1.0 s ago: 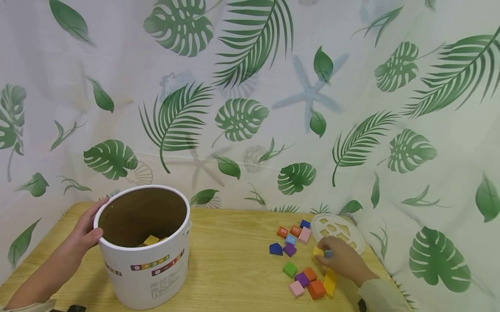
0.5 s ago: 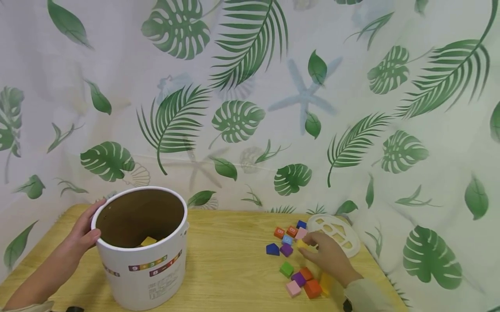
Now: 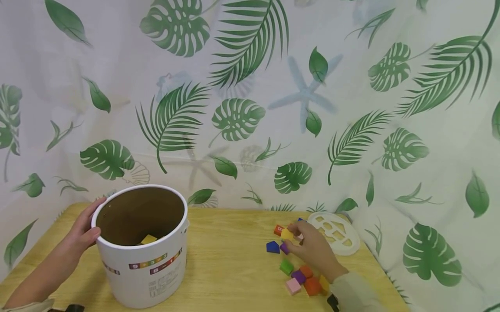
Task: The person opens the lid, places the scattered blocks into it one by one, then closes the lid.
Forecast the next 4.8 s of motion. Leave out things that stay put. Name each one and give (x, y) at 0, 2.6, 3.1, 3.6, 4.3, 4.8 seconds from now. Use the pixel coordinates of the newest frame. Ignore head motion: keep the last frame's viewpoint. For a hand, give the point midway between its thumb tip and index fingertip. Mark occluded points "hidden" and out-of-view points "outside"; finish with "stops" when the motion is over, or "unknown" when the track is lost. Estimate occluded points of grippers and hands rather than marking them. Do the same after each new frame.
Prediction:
right hand: (291, 231) (160, 215) (160, 214) (163, 211) (226, 214) (285, 230)

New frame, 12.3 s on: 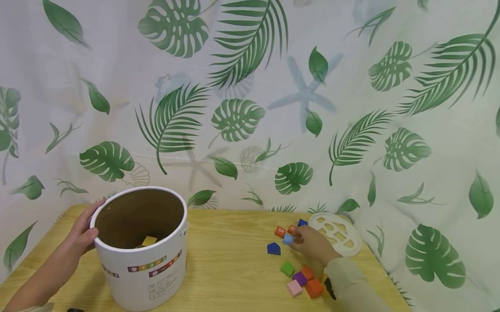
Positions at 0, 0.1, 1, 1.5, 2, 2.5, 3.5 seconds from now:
light blue square block: (287, 239) (288, 239) (290, 240) (283, 227) (239, 207) (174, 202) (138, 220)
right hand: (296, 235) (296, 235) (299, 237) (291, 225) (252, 206) (196, 202) (164, 215)

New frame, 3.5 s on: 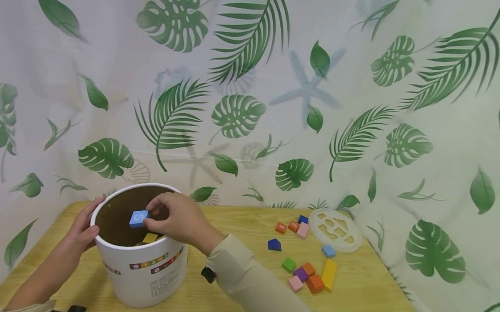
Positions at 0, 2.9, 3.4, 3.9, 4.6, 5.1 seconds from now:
light blue square block: (328, 250) hidden (328, 250) (327, 249) (320, 243) (297, 230)
right hand: (165, 213) (284, 211) (327, 243) (330, 244) (324, 238) (303, 226)

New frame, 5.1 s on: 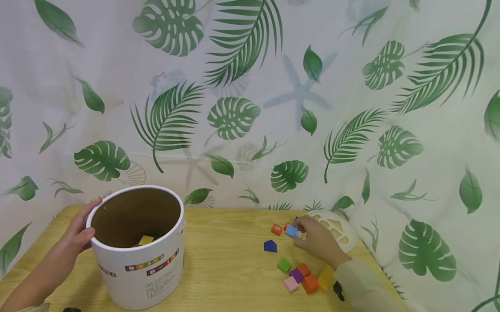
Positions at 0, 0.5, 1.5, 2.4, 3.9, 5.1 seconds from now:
light blue square block: (291, 231) (251, 216) (148, 206) (142, 214) hidden hidden
right hand: (298, 227) (260, 212) (169, 202) (165, 209) (164, 208) (239, 211)

